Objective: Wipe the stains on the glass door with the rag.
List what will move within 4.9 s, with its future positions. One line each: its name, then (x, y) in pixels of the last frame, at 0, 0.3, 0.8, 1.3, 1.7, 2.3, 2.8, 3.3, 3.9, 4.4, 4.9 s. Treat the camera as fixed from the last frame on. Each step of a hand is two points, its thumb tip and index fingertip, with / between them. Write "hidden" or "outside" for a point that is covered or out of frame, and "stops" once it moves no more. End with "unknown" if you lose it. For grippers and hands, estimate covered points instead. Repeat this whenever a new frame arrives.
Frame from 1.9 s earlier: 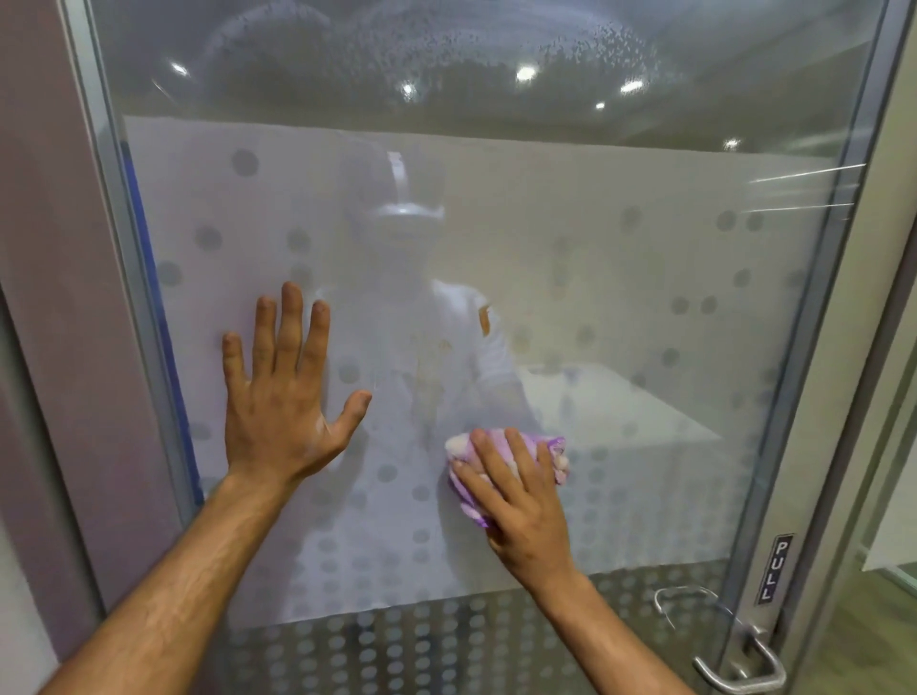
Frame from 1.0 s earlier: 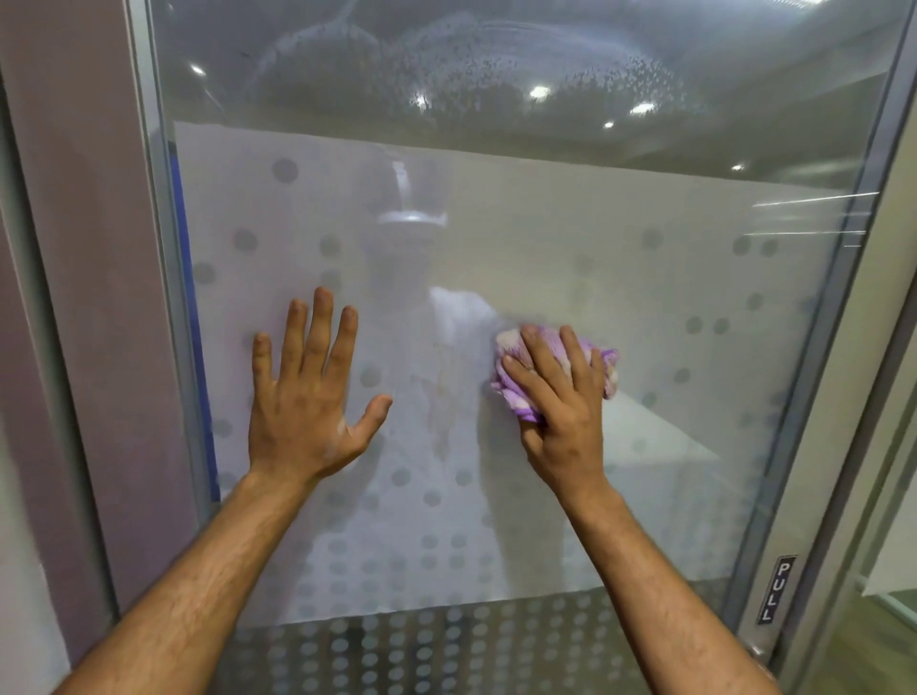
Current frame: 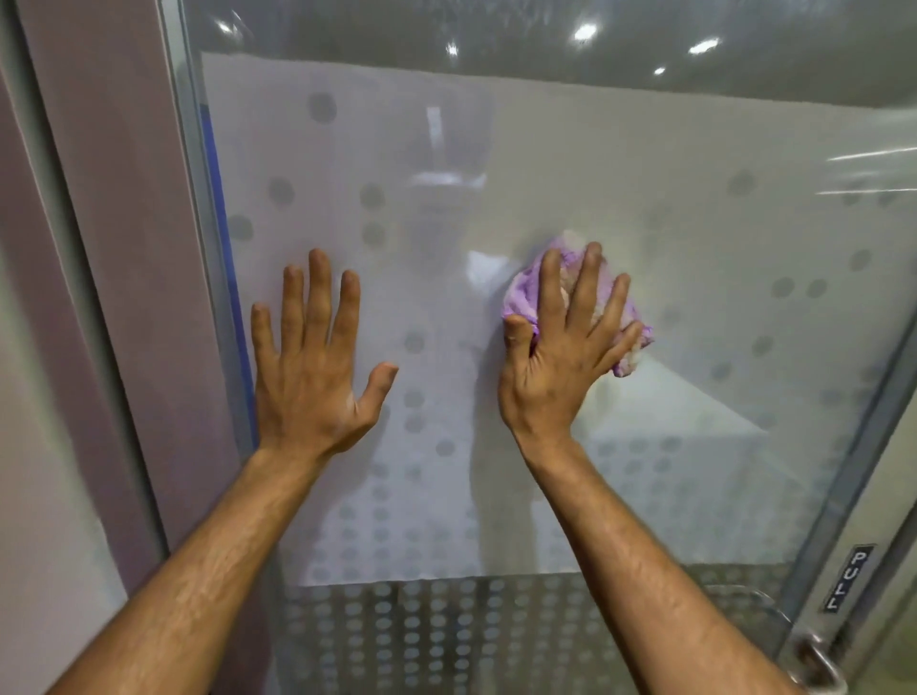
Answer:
purple and white rag: (573, 302) (469, 346) (622, 437) (732, 232) (477, 121) (469, 423) (648, 471) (760, 230) (506, 375) (552, 492) outside
left hand: (389, 355)/(338, 268) (384, 353)/(336, 269) (379, 359)/(334, 270) (384, 364)/(337, 274) (376, 357)/(333, 275) (402, 371)/(344, 276) (396, 361)/(341, 276) (393, 365)/(342, 276) (391, 369)/(344, 277) (401, 440)/(377, 347) outside/(643, 654)
right hand: (513, 307)/(546, 257) (402, 371)/(415, 316) (593, 460)/(597, 402) (730, 197)/(790, 177) (395, 135)/(425, 56) (430, 440)/(422, 397) (616, 488)/(637, 431) (736, 212)/(789, 165) (486, 403)/(456, 356) (550, 491)/(544, 442) (722, 677)/(656, 633)

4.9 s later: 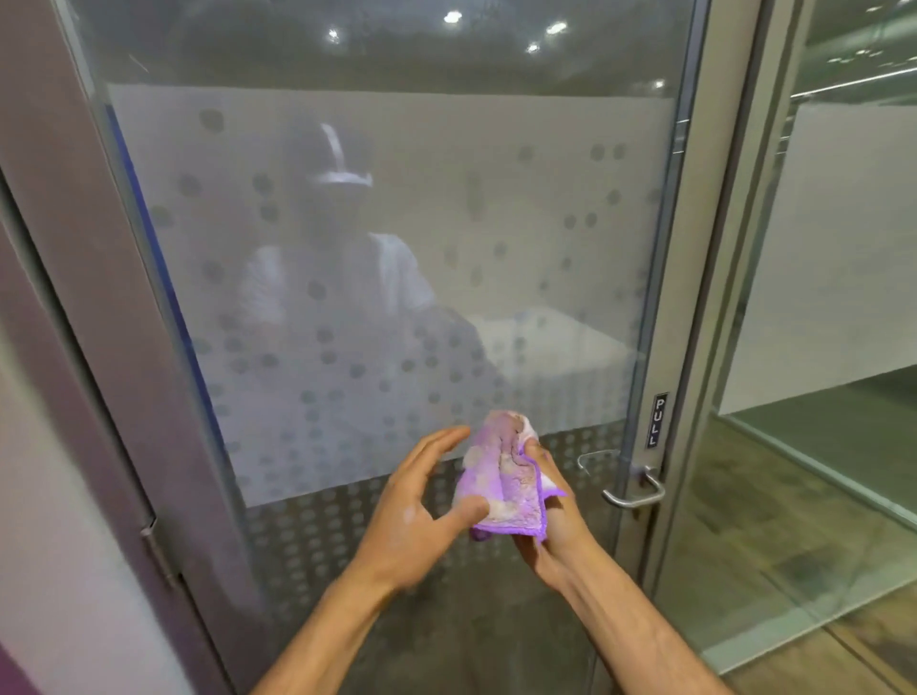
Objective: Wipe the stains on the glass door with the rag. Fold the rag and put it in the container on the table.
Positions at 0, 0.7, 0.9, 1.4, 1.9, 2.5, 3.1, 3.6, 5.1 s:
purple and white rag: (504, 480) (693, 650) outside outside outside hidden hidden hidden hidden
left hand: (490, 507)/(470, 432) (671, 608)/(717, 593) (748, 658)/(784, 648) outside outside unknown
right hand: (521, 443)/(497, 441) (727, 601)/(715, 573) (782, 675)/(754, 617) outside outside unknown

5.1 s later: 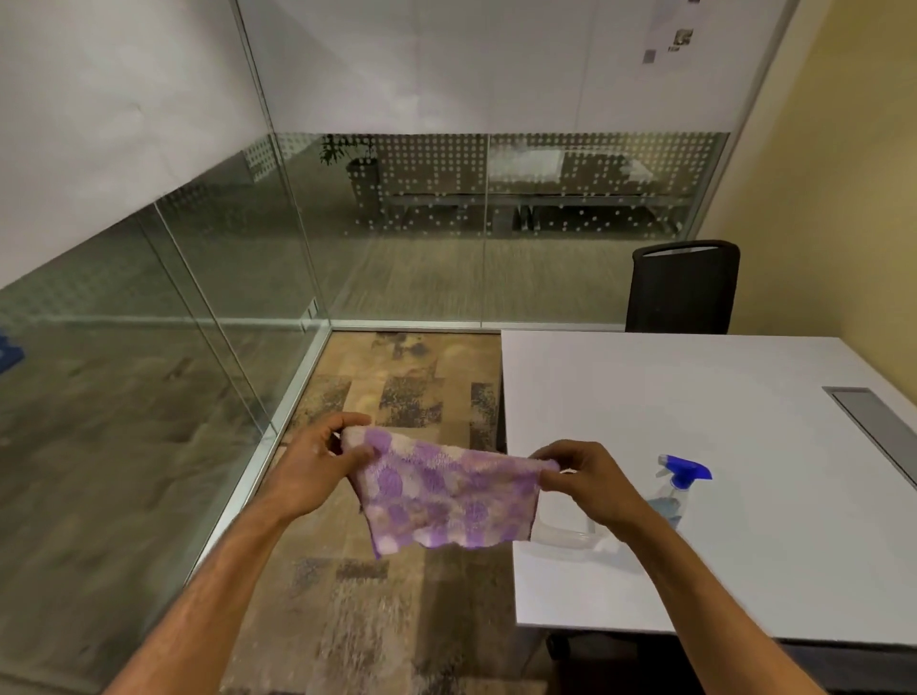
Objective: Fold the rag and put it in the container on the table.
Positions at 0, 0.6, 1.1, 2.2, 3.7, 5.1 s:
purple and white rag: (447, 492) (472, 460) (475, 453) (576, 451) (579, 446) (579, 441)
spray bottle with blue nozzle: (671, 497) (671, 497) (671, 497) (671, 497) (671, 497) (664, 459)
left hand: (368, 458)/(373, 432) (416, 424)/(392, 442) (439, 457)/(471, 427) (552, 453)/(553, 436) (583, 465)/(582, 447) (664, 461)/(664, 452)
right hand: (537, 470)/(531, 463) (533, 408)/(527, 419) (485, 425)/(492, 409) (599, 455)/(600, 441) (601, 446)/(596, 438) (690, 417)/(679, 409)

